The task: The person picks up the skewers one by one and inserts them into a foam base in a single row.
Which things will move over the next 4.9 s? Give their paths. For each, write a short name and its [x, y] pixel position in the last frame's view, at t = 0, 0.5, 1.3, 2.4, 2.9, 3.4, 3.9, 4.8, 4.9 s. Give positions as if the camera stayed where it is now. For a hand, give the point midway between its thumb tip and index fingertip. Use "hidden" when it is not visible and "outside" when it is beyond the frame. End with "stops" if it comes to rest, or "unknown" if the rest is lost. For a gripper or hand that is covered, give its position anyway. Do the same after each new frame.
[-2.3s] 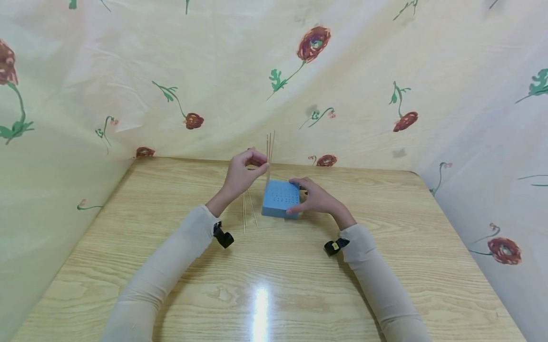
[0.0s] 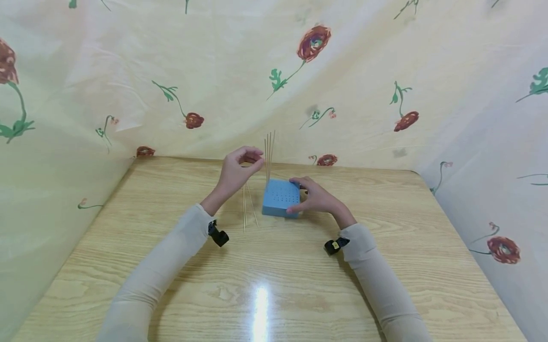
thin wooden skewer: [244, 202] [244, 202] [244, 202] [244, 202] [245, 201] [242, 200] [231, 198] [214, 202] [214, 202]
left hand: [272, 157] [265, 159] [253, 177] [253, 192] [254, 193] [251, 192] [243, 191] [233, 193] [233, 194]

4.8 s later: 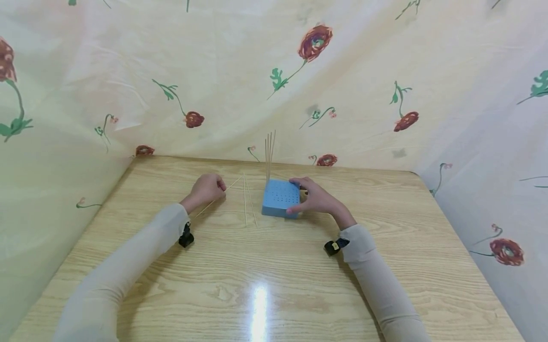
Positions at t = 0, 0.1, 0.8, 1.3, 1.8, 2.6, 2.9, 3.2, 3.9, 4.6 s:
thin wooden skewer: [213, 201] [213, 201] [224, 193] [225, 194] [227, 193] [225, 181] [229, 175] [237, 169] [248, 162] [257, 165]
left hand: [232, 193] [232, 194] [231, 196] [232, 197] [233, 195] [236, 180] [240, 174] [247, 170] [259, 163] [267, 165]

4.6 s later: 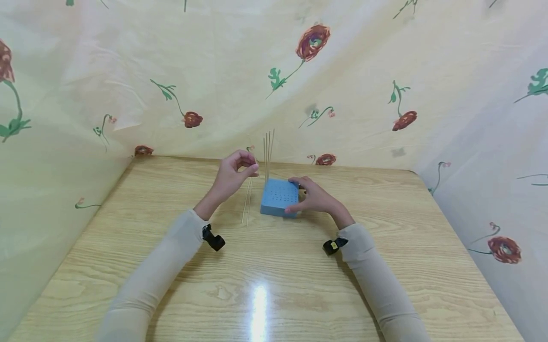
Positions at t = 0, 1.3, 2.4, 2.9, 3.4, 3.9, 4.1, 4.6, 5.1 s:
thin wooden skewer: [255, 165] [260, 167] [265, 165] stops
left hand: [266, 164] [270, 166] stops

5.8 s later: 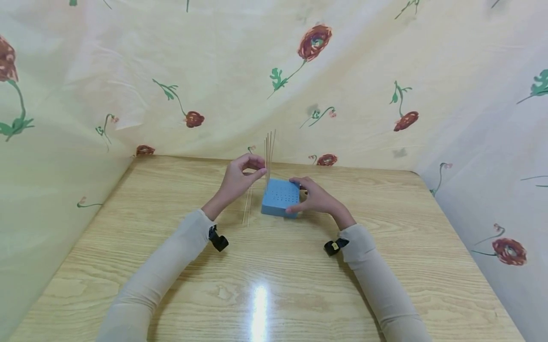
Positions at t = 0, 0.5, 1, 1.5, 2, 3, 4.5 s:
thin wooden skewer: [247, 200] [247, 200] [247, 200] [247, 200] [247, 200] [238, 197] [234, 194]
left hand: [274, 167] [270, 165] [260, 171] [257, 184] [257, 191] [250, 191] [247, 192]

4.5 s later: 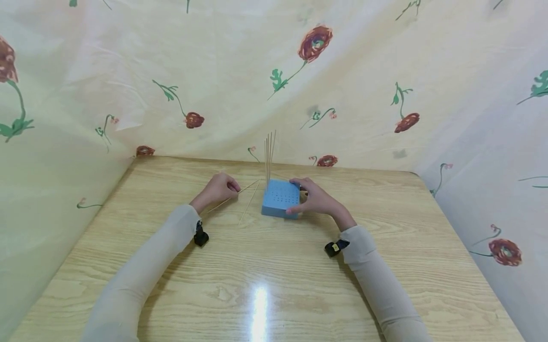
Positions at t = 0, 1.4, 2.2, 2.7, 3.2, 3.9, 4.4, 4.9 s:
thin wooden skewer: [234, 196] [236, 175] [244, 156] [255, 156] [264, 168] stops
left hand: [247, 194] [246, 173] [256, 159] [266, 161] [274, 168] stops

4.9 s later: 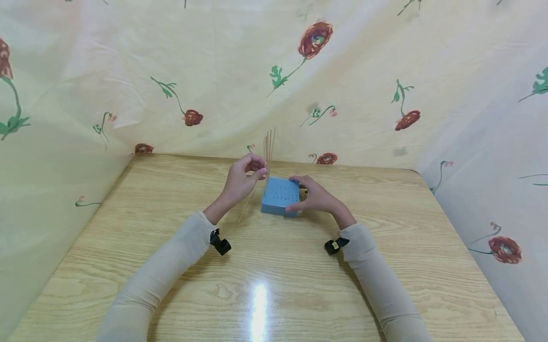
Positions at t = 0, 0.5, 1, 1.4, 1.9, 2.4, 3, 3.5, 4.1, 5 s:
left hand: [275, 168] [275, 168] [275, 168] [274, 169] [274, 169] [269, 171] [265, 182] [262, 192] [261, 196] [254, 193]

